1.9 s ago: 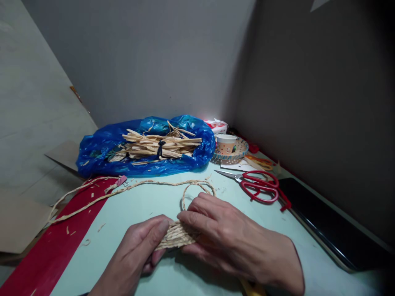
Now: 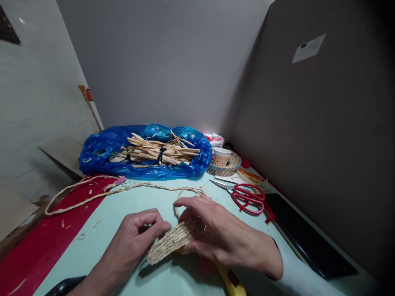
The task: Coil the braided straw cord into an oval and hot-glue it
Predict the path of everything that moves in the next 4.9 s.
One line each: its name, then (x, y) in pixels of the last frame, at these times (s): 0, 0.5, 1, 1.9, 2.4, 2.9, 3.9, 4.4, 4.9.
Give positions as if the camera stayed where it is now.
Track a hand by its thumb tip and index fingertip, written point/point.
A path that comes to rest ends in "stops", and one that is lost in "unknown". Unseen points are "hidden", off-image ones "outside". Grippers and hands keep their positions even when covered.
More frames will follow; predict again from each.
braided straw oval coil with trailing cord: (174, 240) (175, 212) (178, 226) (173, 229) (175, 231) (169, 238) (171, 246) (172, 244) (170, 238)
left hand: (173, 218)/(163, 239) (180, 219)/(179, 231) (190, 248)/(188, 218) (171, 228)/(177, 218) (167, 231)/(180, 227) (166, 232)/(180, 221) (164, 240)/(176, 236) (157, 247)/(161, 237) unknown
right hand: (185, 251)/(174, 208) (187, 206)/(187, 197) (182, 217)/(185, 227) (182, 223)/(178, 217) (180, 232)/(187, 234) (175, 242)/(185, 239) (192, 229)/(193, 246) (189, 229)/(186, 236) (189, 235)/(177, 227)

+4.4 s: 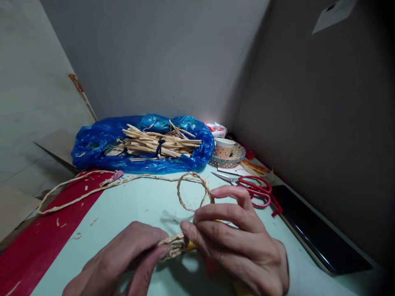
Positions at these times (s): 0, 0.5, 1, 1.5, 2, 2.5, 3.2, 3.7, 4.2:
braided straw oval coil with trailing cord: (173, 247) (170, 243) (166, 246) (176, 229) (178, 219) (177, 211) (182, 209) stops
right hand: (192, 232)/(189, 239) (193, 239)/(179, 229) (187, 224)/(175, 221) (195, 201)/(190, 200) (198, 194)/(193, 193) (196, 188)/(195, 186) (197, 186)/(198, 187) (197, 191)/(196, 191) (196, 194)/(196, 193)

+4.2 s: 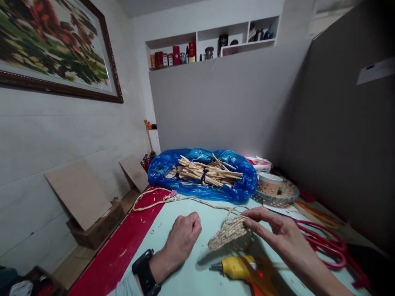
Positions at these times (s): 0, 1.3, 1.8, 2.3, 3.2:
braided straw oval coil with trailing cord: (228, 233) (232, 223) (229, 229) (231, 229) (229, 244)
right hand: (242, 219)/(242, 220) (251, 212)/(244, 212) (247, 216)/(241, 218) (248, 214)/(241, 215) (238, 234)/(231, 233)

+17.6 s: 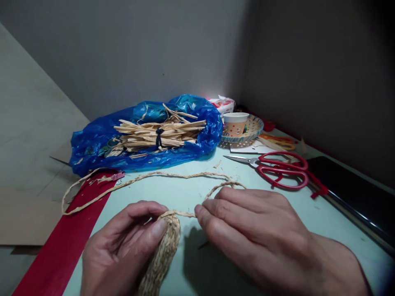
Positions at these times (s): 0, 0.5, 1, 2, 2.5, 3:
braided straw oval coil with trailing cord: (162, 255) (161, 254) (160, 255) (154, 256) (153, 255) (142, 253)
right hand: (205, 222)/(207, 243) (208, 231)/(195, 236) (205, 236)/(198, 252) (200, 250)/(168, 237) (197, 258)/(159, 246) (163, 266)/(143, 228)

